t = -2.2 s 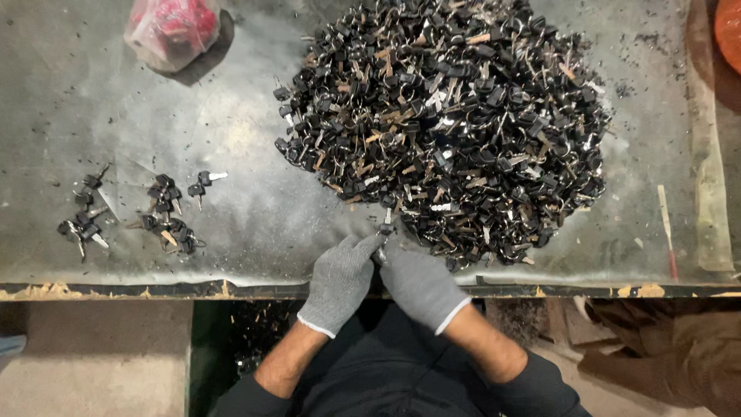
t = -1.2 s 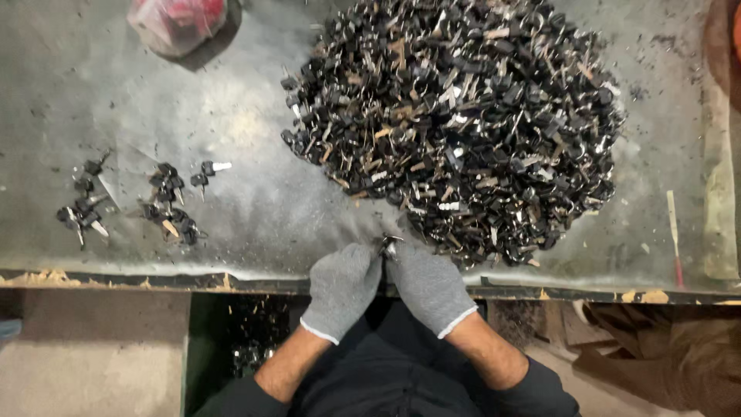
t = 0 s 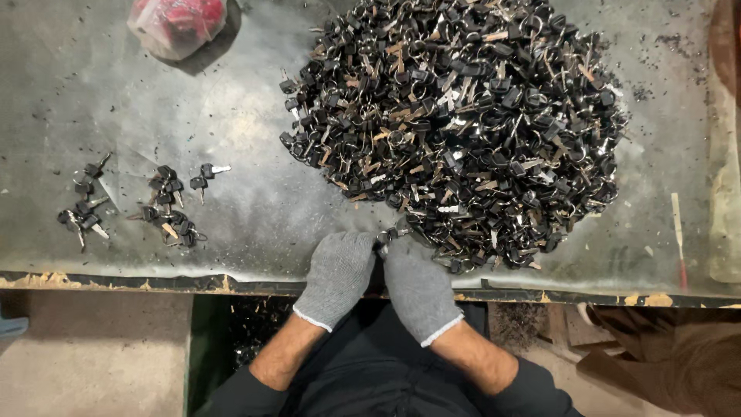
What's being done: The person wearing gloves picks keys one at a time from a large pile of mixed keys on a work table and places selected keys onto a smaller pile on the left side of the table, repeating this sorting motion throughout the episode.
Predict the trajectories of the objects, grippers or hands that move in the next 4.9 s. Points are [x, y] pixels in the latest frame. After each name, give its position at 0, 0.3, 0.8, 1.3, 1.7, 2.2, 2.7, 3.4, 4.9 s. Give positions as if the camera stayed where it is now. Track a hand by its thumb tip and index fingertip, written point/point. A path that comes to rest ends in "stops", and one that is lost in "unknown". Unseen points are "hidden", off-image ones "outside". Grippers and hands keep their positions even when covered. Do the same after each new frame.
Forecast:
black-headed keys on a ring: [386, 237] [388, 235] [385, 234] [375, 231] [379, 232] [380, 232] [385, 242] [288, 231] [198, 220]
left hand: [368, 254]/[370, 242] [364, 255]/[370, 241] [368, 249]/[364, 235] [365, 253]/[370, 240] [363, 254]/[371, 237] [369, 255]/[368, 238] [365, 256]/[372, 239] [327, 233]/[315, 220] [371, 255]/[370, 239]
right hand: [397, 255]/[405, 253] [402, 259]/[406, 254] [388, 262]/[397, 255] [390, 260]/[390, 228] [395, 260]/[398, 246] [387, 255]/[402, 222] [397, 270]/[400, 267] [393, 272]/[402, 258] [384, 269]/[392, 254]

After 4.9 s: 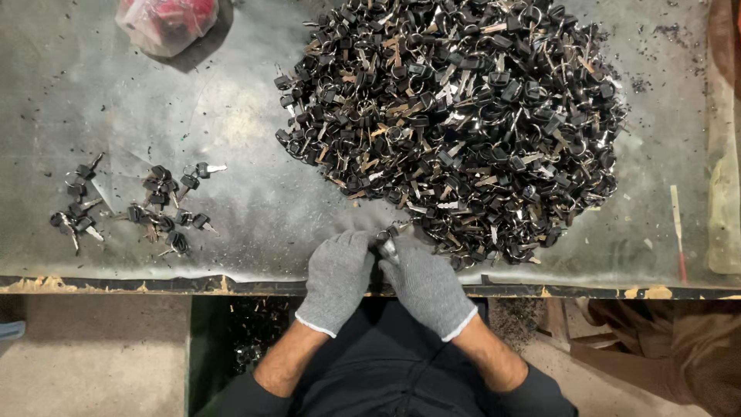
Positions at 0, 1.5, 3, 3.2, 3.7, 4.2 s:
left hand: [370, 253]/[369, 236] [369, 261]/[373, 243] [363, 261]/[377, 240] [365, 261]/[378, 238] [375, 271]/[372, 253] [372, 253]/[381, 226]
right hand: [383, 267]/[392, 251] [399, 263]/[406, 234] [398, 265]/[404, 259] [390, 265]/[395, 256] [389, 257]/[403, 247] [390, 280]/[401, 272]

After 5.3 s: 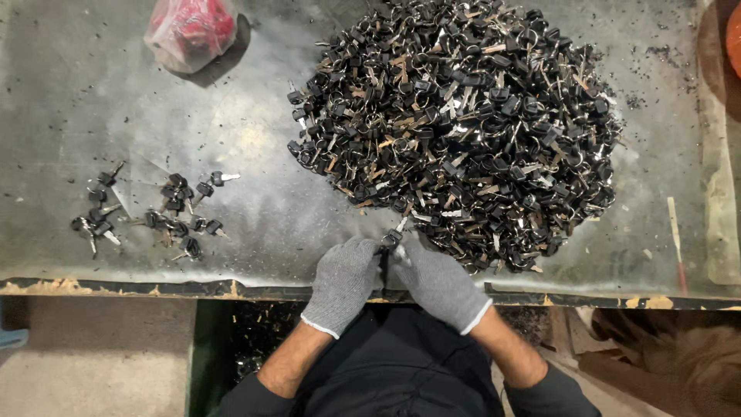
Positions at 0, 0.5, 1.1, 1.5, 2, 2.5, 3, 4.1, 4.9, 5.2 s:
black-headed keys on a ring: [393, 237] [393, 241] [391, 235] [391, 239] [391, 245] [162, 189] stops
black-headed keys on a ring: hidden hidden hidden hidden hidden hidden [377, 226] [386, 236] [385, 241] [390, 241]
small metal trimming blade: [399, 251] [395, 255] [399, 245] [392, 263] [395, 255] [403, 261] [391, 272] hidden [400, 257] [398, 256]
left hand: [371, 262]/[376, 248] [375, 262]/[379, 242] [373, 258]/[372, 247] [376, 269]/[371, 264] [364, 257]/[358, 260] [366, 210]/[361, 201] [369, 241]/[371, 222] [374, 258]/[377, 244] [368, 253]/[369, 223] [371, 261]/[377, 248]
right hand: [393, 272]/[403, 246] [404, 260]/[418, 230] [399, 258]/[409, 230] [401, 272]/[414, 234] [396, 267]/[408, 241] [401, 274]/[416, 252] [396, 287]/[399, 272] [406, 261]/[412, 228] [400, 267]/[412, 226] [396, 258]/[403, 246]

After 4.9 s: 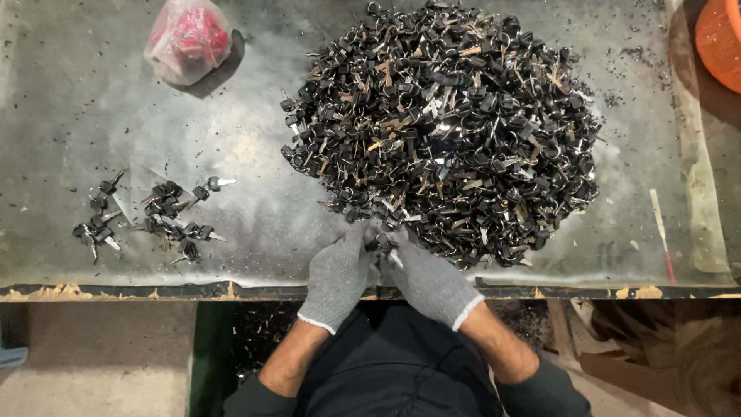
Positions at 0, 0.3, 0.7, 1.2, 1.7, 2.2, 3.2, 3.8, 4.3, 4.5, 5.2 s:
small metal trimming blade: [395, 258] [393, 257] [390, 255] [387, 252] [390, 253] [389, 255] [387, 261] [387, 272] [387, 281] [386, 276] [393, 260]
left hand: [363, 255]/[363, 225] [367, 263]/[372, 249] [366, 260]/[374, 237] [368, 263]/[371, 245] [372, 262]/[373, 237] [360, 267]/[373, 229] [370, 269]/[365, 269] [372, 273]/[367, 273] [388, 261]/[406, 236] [390, 247]/[399, 240] [369, 265]/[372, 252]
right hand: [395, 267]/[406, 227] [391, 259]/[397, 247] [396, 261]/[408, 252] [385, 268]/[399, 248] [394, 266]/[407, 232] [399, 264]/[403, 227] [383, 274]/[399, 230] [394, 269]/[405, 261] [391, 296]/[401, 286] [387, 288]/[396, 274] [390, 274]/[402, 236]

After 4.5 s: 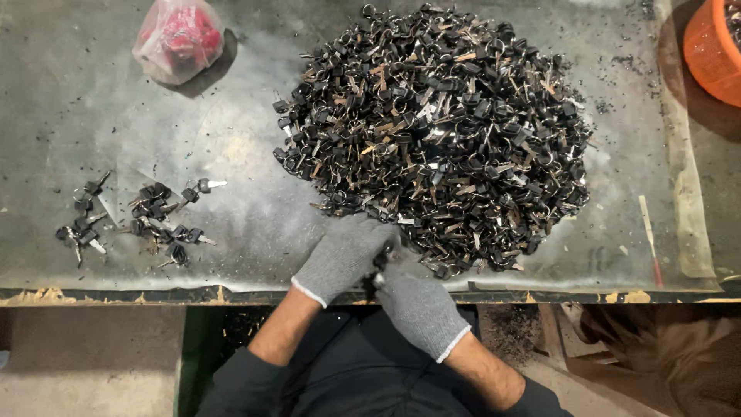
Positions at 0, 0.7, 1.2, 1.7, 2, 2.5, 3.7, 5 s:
black-headed keys on a ring: [386, 249] [377, 248] [373, 242] [379, 244] [377, 242] [375, 244] hidden [213, 236]
small metal trimming blade: [379, 279] [386, 263] [388, 257] [387, 255] [387, 254] [386, 253] [391, 264] [379, 260]
left hand: [383, 250]/[392, 244] [361, 268]/[364, 255] [365, 274]/[367, 256] [361, 268]/[366, 252] [360, 267]/[367, 234] [363, 266]/[358, 233] [324, 245]/[324, 226] [361, 265]/[362, 255]
right hand: [379, 292]/[389, 277] [383, 277]/[395, 239] [386, 271]/[400, 231] [381, 275]/[394, 230] [383, 270]/[396, 234] [386, 269]/[401, 231] [389, 281]/[400, 265] [394, 265]/[398, 243]

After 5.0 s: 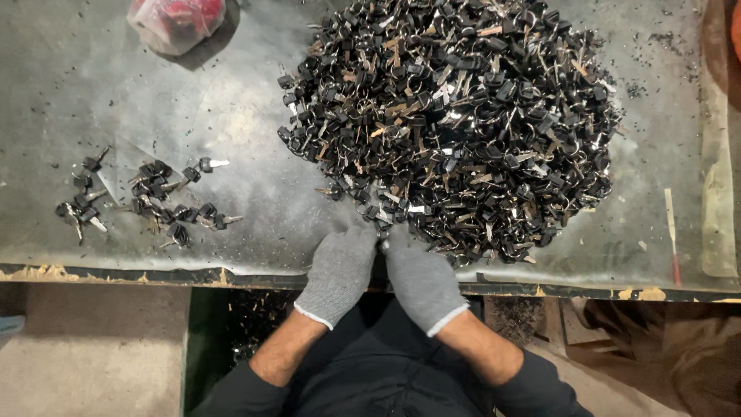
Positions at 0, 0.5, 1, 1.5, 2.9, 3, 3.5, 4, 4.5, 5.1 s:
black-headed keys on a ring: [381, 232] [383, 233] [384, 230] [381, 231] [387, 243] [386, 243] [392, 245] [383, 241] [382, 236] [382, 235]
small metal trimming blade: [386, 246] [388, 246] [391, 247] [392, 243] [383, 258] [388, 254] [404, 258] [406, 263] [387, 247] [392, 244]
left hand: [367, 250]/[368, 240] [371, 251]/[374, 236] [370, 256]/[372, 244] [366, 250]/[363, 228] [370, 263]/[363, 264] [370, 264]/[363, 264] [385, 278]/[382, 263] [375, 251]/[364, 240] [369, 251]/[375, 240] [367, 252]/[373, 234]
right hand: [400, 252]/[405, 229] [404, 253]/[406, 225] [395, 257]/[408, 243] [394, 255]/[408, 252] [394, 258]/[403, 257] [383, 277]/[394, 272] [401, 273]/[411, 233] [400, 274]/[417, 263] [393, 257]/[400, 233] [396, 260]/[405, 235]

